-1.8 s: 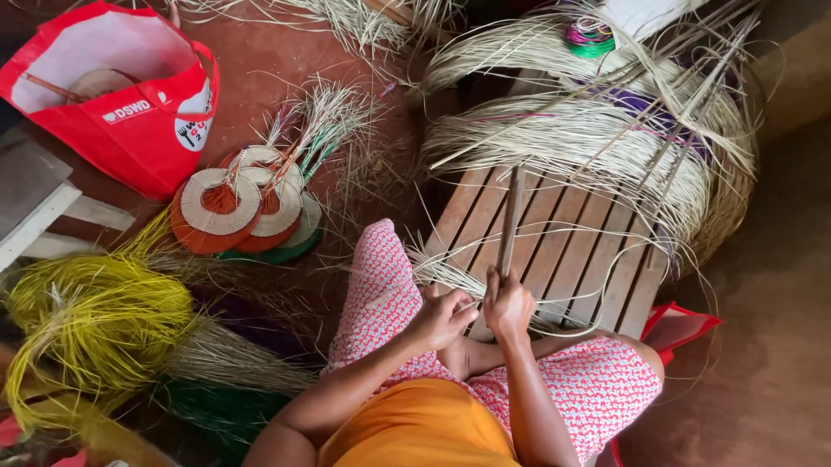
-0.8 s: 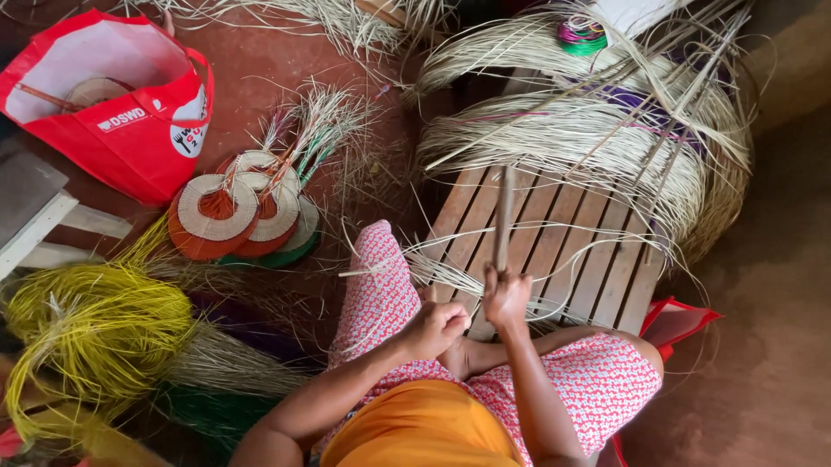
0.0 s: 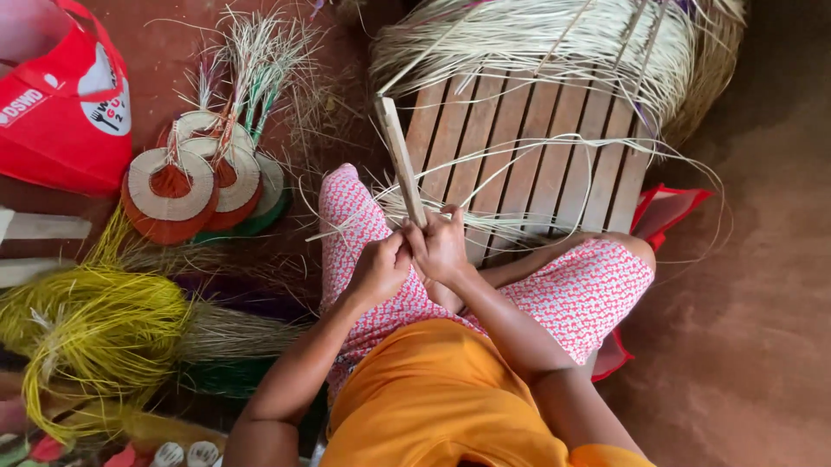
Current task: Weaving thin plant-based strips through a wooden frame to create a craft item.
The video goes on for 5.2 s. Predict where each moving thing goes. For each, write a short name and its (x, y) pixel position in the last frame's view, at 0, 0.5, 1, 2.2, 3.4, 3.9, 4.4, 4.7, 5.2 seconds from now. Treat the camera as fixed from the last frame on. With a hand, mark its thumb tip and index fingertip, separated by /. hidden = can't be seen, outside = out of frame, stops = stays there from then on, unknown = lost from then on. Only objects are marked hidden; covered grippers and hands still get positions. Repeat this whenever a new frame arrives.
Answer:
flat wooden stick: (405, 171) (517, 133) (442, 154) (434, 162) (417, 169) (452, 151) (495, 126) (429, 157) (498, 144)
thin pale plant strip: (474, 195) (450, 238) (430, 246) (432, 270) (411, 259) (423, 254) (358, 270) (432, 252) (456, 228)
left hand: (408, 249)/(406, 256) (369, 299)/(366, 314) (379, 274)/(380, 279) (412, 261)/(423, 229) (399, 271)/(400, 282) (381, 299)/(384, 309) (265, 306)/(261, 294) (429, 254)/(426, 249) (431, 245)/(431, 236)
right hand: (404, 225)/(416, 235) (501, 169)/(507, 181) (438, 228)/(464, 187) (445, 208)/(451, 212) (418, 241)/(433, 234) (449, 198)/(457, 206) (489, 176)/(496, 183) (442, 204)/(449, 213) (484, 188)/(476, 218)

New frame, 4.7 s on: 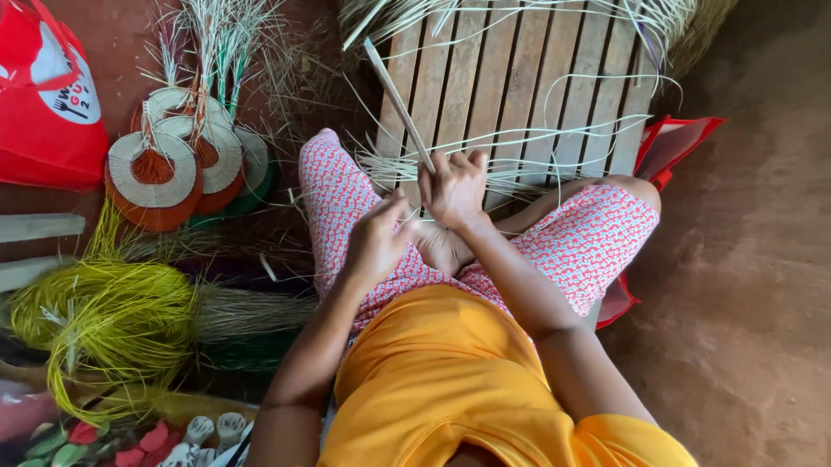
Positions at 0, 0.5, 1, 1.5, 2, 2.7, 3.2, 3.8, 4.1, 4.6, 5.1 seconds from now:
flat wooden stick: (403, 114) (478, 88) (481, 88) (381, 136) (505, 73) (374, 162) (461, 84) (661, 57) (664, 69) (485, 111) (406, 132)
thin pale plant strip: (418, 218) (442, 189) (448, 220) (409, 212) (441, 220) (403, 239) (423, 226) (273, 260) (79, 252) hidden hidden
left hand: (415, 221)/(411, 215) (417, 210)/(416, 201) (401, 212)/(403, 210) (416, 217)/(421, 221) (386, 281)/(383, 293) (406, 250)/(406, 252) (361, 299)/(356, 310) (92, 390)/(102, 399) (142, 285)/(77, 307) (319, 181)/(304, 164) (369, 181)/(368, 181)
right hand: (424, 165)/(432, 173) (468, 141)/(462, 175) (470, 141)/(468, 162) (406, 186)/(415, 192) (499, 122)/(507, 132) (397, 224)/(405, 223) (463, 140)/(472, 148) (629, 101)/(629, 102) (604, 104)/(629, 77) (457, 181)/(456, 185) (411, 189)/(408, 183)

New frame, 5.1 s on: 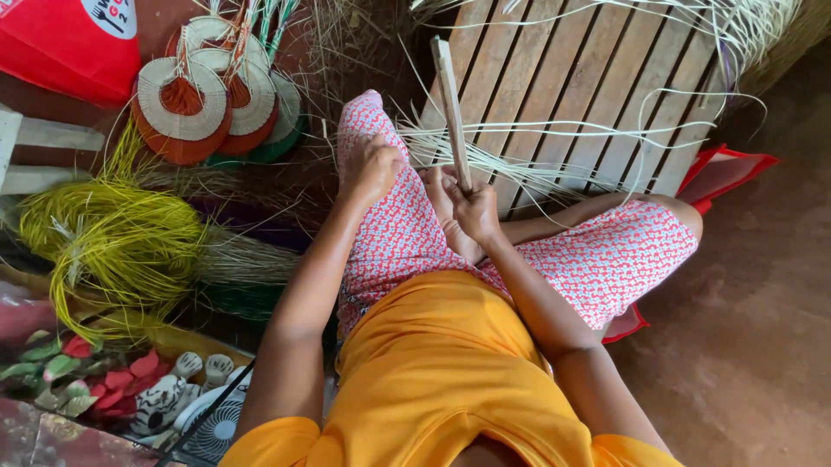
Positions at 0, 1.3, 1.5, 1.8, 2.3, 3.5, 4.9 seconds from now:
flat wooden stick: (453, 123) (574, 86) (613, 89) (550, 93) (413, 105) (387, 119) (439, 112)
thin pale plant strip: (545, 127) (540, 129) (551, 100) (500, 93) (508, 68) (507, 107) (514, 133)
left hand: (400, 164)/(399, 165) (393, 159)/(386, 167) (399, 168)/(394, 176) (415, 192)/(411, 207) (428, 197)/(421, 213) (419, 229)/(401, 243) (416, 239)/(396, 258)
right hand: (445, 181)/(444, 175) (560, 158)/(566, 161) (572, 135)/(578, 136) (482, 163)/(466, 156) (426, 173)/(438, 188) (409, 192)/(422, 202) (440, 205)/(434, 224)

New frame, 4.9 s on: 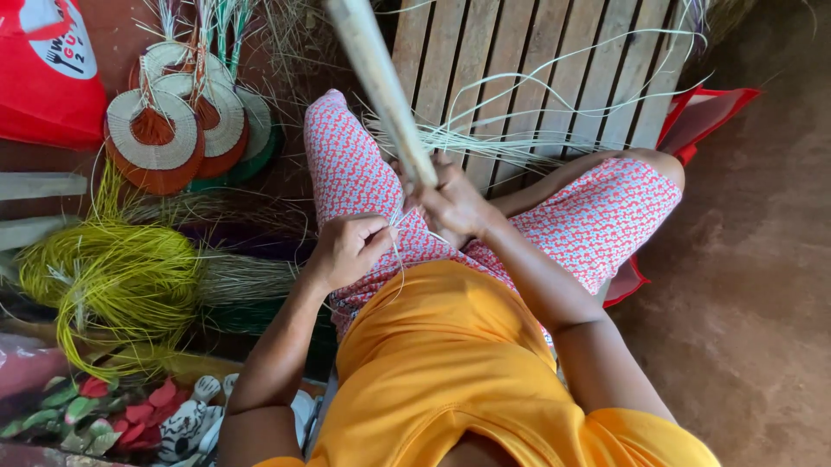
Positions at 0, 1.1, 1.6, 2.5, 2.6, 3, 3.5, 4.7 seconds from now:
flat wooden stick: (386, 93) (511, 26) (523, 14) (519, 18) (555, 6) (514, 16) (449, 39) (535, 29)
thin pale plant strip: (457, 104) (482, 160) (575, 135) (503, 122) (507, 137) (458, 156) (460, 155) (475, 188)
left hand: (390, 229)/(373, 251) (462, 173)/(469, 143) (493, 143)/(497, 136) (465, 168)/(450, 180) (461, 187)/(444, 202) (410, 205)/(406, 212) (435, 208)/(432, 223) (394, 280)/(391, 288)
right hand: (404, 190)/(405, 211) (503, 103)/(513, 124) (510, 107)/(508, 103) (505, 79)/(504, 85) (543, 72)/(539, 48) (495, 108)/(484, 105) (449, 110)/(458, 125) (531, 95)/(532, 104)

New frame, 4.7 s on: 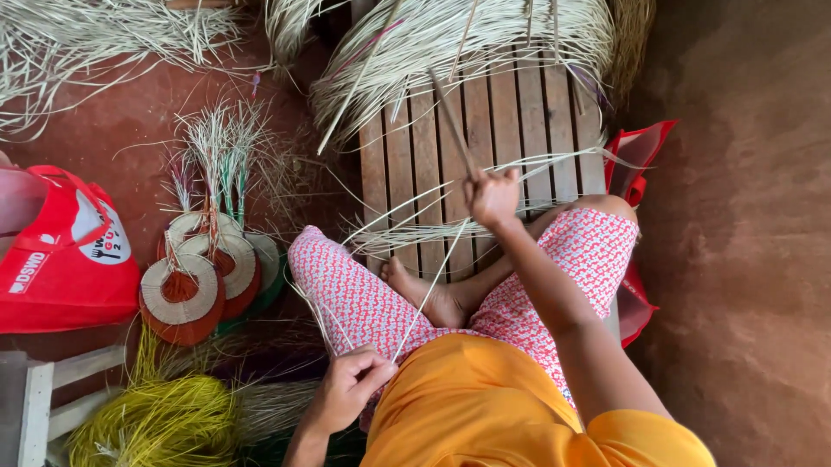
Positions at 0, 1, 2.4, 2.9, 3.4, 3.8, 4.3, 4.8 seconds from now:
flat wooden stick: (456, 130) (402, 156) (523, 136) (469, 175) (456, 181) (493, 162) (541, 157) (533, 172)
thin pale plant strip: (444, 266) (422, 252) (457, 244) (424, 256) (427, 261) (423, 266) (441, 258) (431, 256)
left hand: (390, 370)/(389, 379) (430, 262)/(429, 267) (376, 336)/(377, 346) (384, 307)/(387, 313) (389, 309)/(393, 315) (396, 306)/(398, 314) (388, 303)/(390, 313) (395, 289)/(398, 295)
right hand: (471, 177)/(475, 183) (422, 210)/(432, 220) (512, 156)/(522, 164) (465, 217)/(451, 244) (439, 241)/(439, 255) (447, 227)/(442, 246) (494, 197)/(489, 214) (502, 208)/(480, 226)

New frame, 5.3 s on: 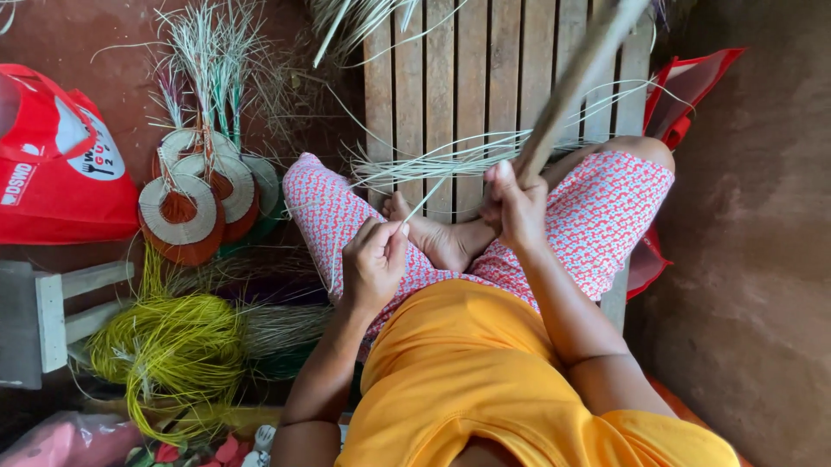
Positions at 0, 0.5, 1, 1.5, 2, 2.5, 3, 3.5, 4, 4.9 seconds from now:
flat wooden stick: (571, 91) (458, 111) (552, 86) (406, 100) (533, 53) (340, 174) (471, 68) (444, 77) (417, 94) (354, 156)
thin pale plant strip: (435, 192) (440, 215) (435, 203) (420, 219) (436, 223) (387, 254) (420, 239) (427, 210) (435, 202) (451, 161)
left hand: (403, 225)/(406, 229) (412, 230)/(413, 236) (408, 230)/(411, 235) (400, 262)/(399, 275) (317, 349)/(320, 351) (384, 270)/(378, 277) (341, 348)/(340, 359) (372, 232)/(373, 214) (424, 226)/(422, 235) (401, 240)/(401, 247)
right hand: (506, 161)/(490, 178) (443, 183)/(449, 193) (497, 158)/(480, 183) (419, 170)/(428, 182) (524, 100)/(528, 111) (371, 238)/(387, 253) (471, 132)/(484, 149) (447, 143)/(455, 158) (433, 151)/(440, 159) (395, 218)/(399, 219)

